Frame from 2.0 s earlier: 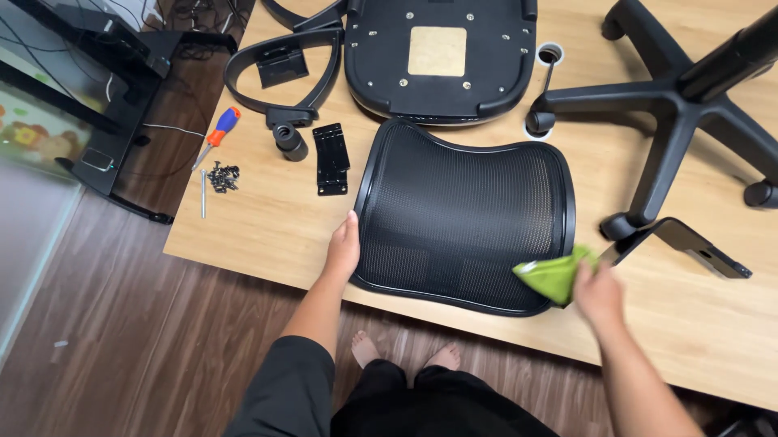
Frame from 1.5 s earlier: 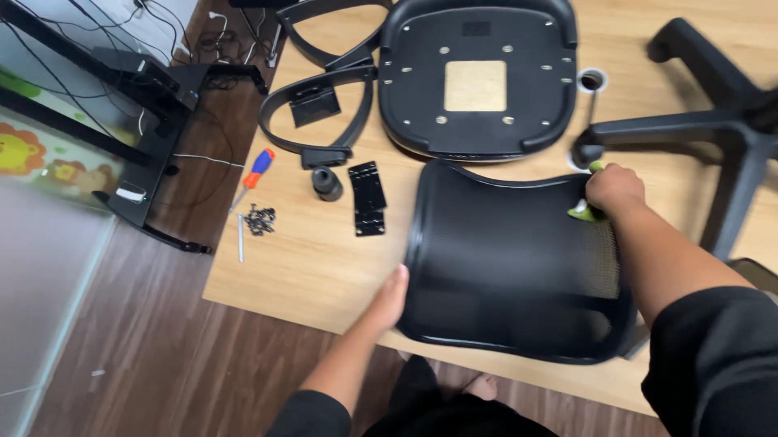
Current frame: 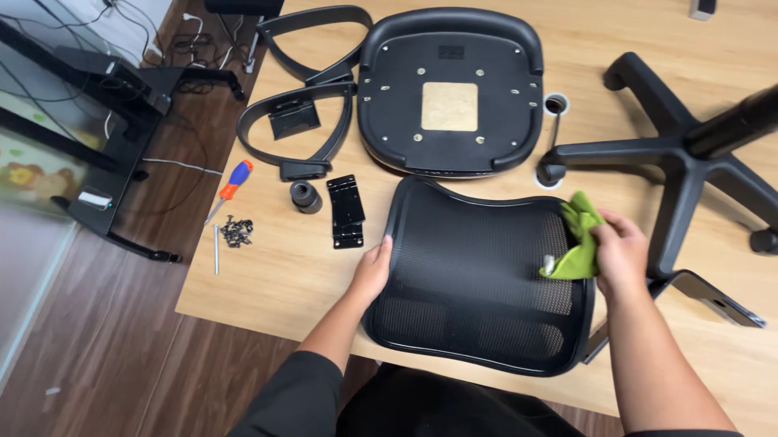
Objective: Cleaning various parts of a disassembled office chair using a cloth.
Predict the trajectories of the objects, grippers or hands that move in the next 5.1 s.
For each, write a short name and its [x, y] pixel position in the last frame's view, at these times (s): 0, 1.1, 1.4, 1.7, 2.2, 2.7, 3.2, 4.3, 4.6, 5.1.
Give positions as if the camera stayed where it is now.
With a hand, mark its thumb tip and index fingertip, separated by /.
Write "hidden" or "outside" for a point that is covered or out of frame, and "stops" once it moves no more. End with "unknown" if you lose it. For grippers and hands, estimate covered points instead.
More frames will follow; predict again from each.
green cleaning cloth: [577, 239] hidden hidden hidden hidden [623, 265] [636, 255] [466, 291] [479, 287] [466, 270]
black mesh chair backrest: [480, 277] [463, 269] [466, 278] [475, 274] [475, 266] stops
black metal bracket plate: [345, 199] [345, 199] [345, 199] [345, 199] [349, 199] [356, 191] [349, 178] [462, 249] [448, 246] [454, 263]
left hand: [387, 238]/[393, 247] [359, 257]/[373, 263] [370, 249]/[382, 264] [378, 239]/[386, 255] [367, 224]/[346, 218] [378, 213]/[357, 196] [352, 206]/[341, 176] [441, 256]/[452, 263] [436, 249]/[441, 262] [452, 243]/[428, 271]
right hand: [596, 226]/[595, 212] [560, 236]/[546, 242] [564, 247]/[552, 256] [577, 241]/[561, 251] [567, 296]/[584, 282] [641, 256]/[638, 254] [673, 249]/[669, 235] [520, 286]/[503, 284] [524, 273]/[528, 254] [482, 270]/[495, 247]

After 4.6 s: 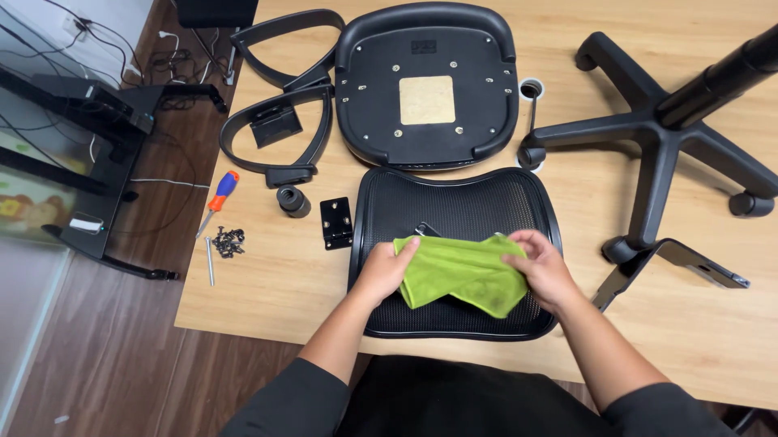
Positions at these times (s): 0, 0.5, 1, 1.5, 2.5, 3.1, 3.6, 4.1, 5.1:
green cleaning cloth: [462, 273] [447, 256] [479, 248] [497, 266] [449, 205] [433, 205] [430, 202] [427, 228] [432, 213]
black metal bracket plate: [425, 232] [432, 248] [440, 264] [430, 261] hidden [426, 260] [434, 253] [399, 206] [429, 265]
left hand: [417, 239]/[424, 252] [432, 232]/[411, 262] [437, 226]/[451, 244] [401, 240]/[437, 243] [382, 206]/[449, 210] [378, 205]/[446, 207] [395, 208]/[453, 227] [351, 199]/[402, 202] [423, 222]/[458, 243]
right hand: [505, 257]/[508, 239] [461, 254]/[471, 230] [494, 247]/[500, 218] [504, 255]/[502, 254] [406, 258]/[420, 205] [408, 233]/[415, 197] [442, 211]/[437, 202] [416, 275]/[403, 244] [435, 221]/[441, 206]

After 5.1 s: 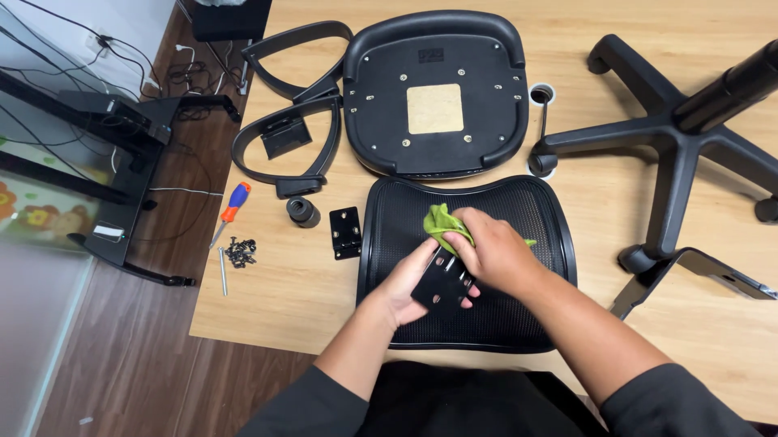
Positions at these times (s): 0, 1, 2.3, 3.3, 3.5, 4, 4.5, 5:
green cleaning cloth: [445, 226] [428, 242] [446, 201] [441, 241] [434, 271] [442, 237] [486, 248] [460, 259]
black metal bracket plate: [442, 282] [410, 218] [438, 272] [418, 211] [426, 220] [444, 291] [444, 305] [451, 334]
left hand: [436, 235]/[472, 256] [386, 219]/[433, 216] [414, 235]/[448, 234] [397, 220]/[433, 205] [396, 216]/[448, 209] [419, 236]/[454, 228] [431, 258]/[478, 278] [447, 279]/[495, 303]
right hand: [448, 234]/[453, 219] [416, 298]/[409, 249] [457, 220]/[450, 196] [431, 274]/[421, 218] [431, 306]/[410, 258] [434, 232]/[454, 199] [470, 215]/[452, 221] [447, 225]/[444, 250]

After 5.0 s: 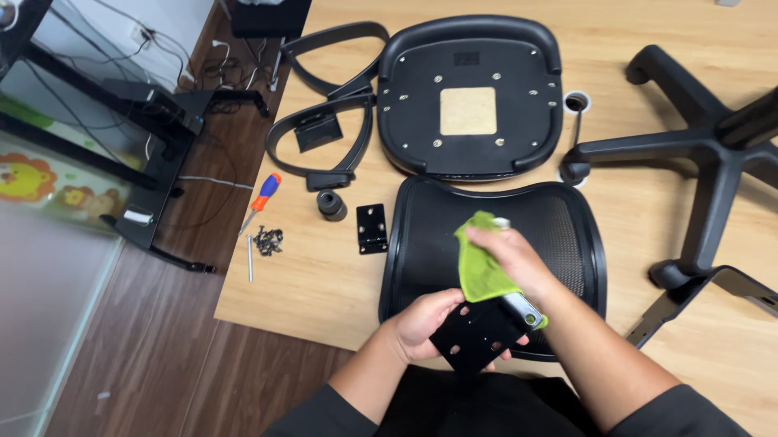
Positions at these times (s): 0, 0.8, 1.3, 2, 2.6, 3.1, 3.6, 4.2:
green cleaning cloth: [484, 261] [491, 268] [487, 275] [525, 244] [485, 197] [474, 220] [484, 223] [494, 236]
black metal bracket plate: [477, 334] [343, 269] [339, 256] stops
black metal bracket plate: [372, 228] [372, 228] [372, 228] [374, 220] [411, 221] [468, 269] [516, 279] [515, 288]
left hand: [470, 281]/[517, 307] [357, 265]/[348, 257] [362, 271]/[323, 248] [405, 237]/[365, 221] [408, 213]/[439, 207] [459, 228]/[495, 224] [480, 242]/[512, 252] [480, 237]/[509, 241]
right hand: [473, 226]/[467, 250] [492, 245]/[480, 239] [490, 246]/[484, 244] [538, 251]/[529, 235] [471, 235]/[468, 219] [469, 254]/[459, 213] [482, 241]/[505, 227] [499, 252]/[497, 224]

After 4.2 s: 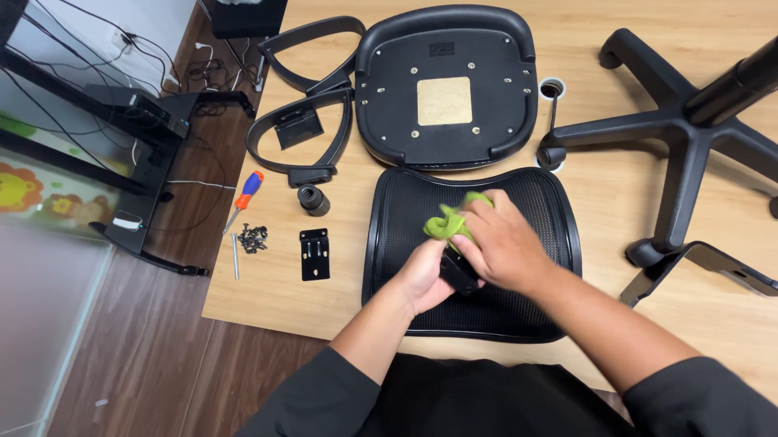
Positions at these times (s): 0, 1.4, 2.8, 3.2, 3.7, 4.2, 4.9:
green cleaning cloth: [452, 222] [498, 207] [543, 181] [453, 234] [450, 223] [475, 195] [480, 206]
black metal bracket plate: [458, 269] [468, 218] [460, 245] [454, 194] [479, 192] [472, 261] [465, 260]
left hand: [446, 225]/[474, 228] [434, 211]/[478, 232] [443, 218]/[490, 235] [428, 207]/[463, 207] [441, 217]/[468, 207] [460, 226]/[492, 236] [452, 227]/[481, 233]
right hand: [457, 237]/[454, 210] [496, 212]/[501, 203] [540, 171]/[522, 183] [445, 267]/[449, 223] [452, 260]/[459, 206] [465, 192]/[471, 192] [473, 197]/[478, 191]

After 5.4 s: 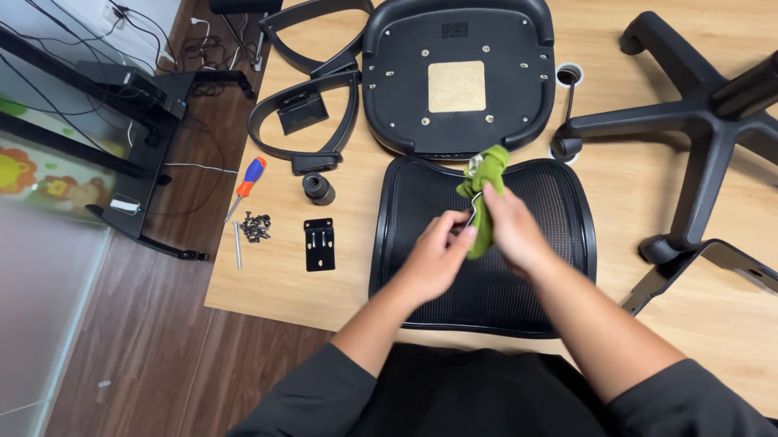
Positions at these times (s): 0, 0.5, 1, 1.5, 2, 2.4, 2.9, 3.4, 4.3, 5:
green cleaning cloth: [484, 191] [479, 251] [420, 304] [408, 321] [393, 245] [419, 203] [429, 322] [419, 357] [353, 264] [365, 202]
black metal bracket plate: [468, 220] [331, 230] [329, 246] [328, 245] [323, 260] stops
black cylindrical knob: [319, 189] [319, 189] [319, 189] [319, 189] [319, 189] [319, 189] [319, 189] [319, 189] [317, 199] [323, 220]
left hand: [468, 229]/[474, 224] [344, 238]/[327, 223] [341, 256]/[320, 234] [343, 257]/[318, 232] [378, 255]/[389, 253] [394, 253]/[405, 246] [392, 248]/[403, 240] [387, 244]/[392, 237] [337, 211]/[322, 184] [340, 230]/[336, 183]
right hand: [490, 187]/[473, 191] [489, 278]/[479, 252] [450, 291]/[438, 270] [438, 319]/[412, 299] [392, 268]/[372, 244] [430, 224]/[418, 205] [444, 327]/[425, 319] [438, 348]/[417, 344] [356, 256]/[360, 249] [355, 212]/[354, 196]

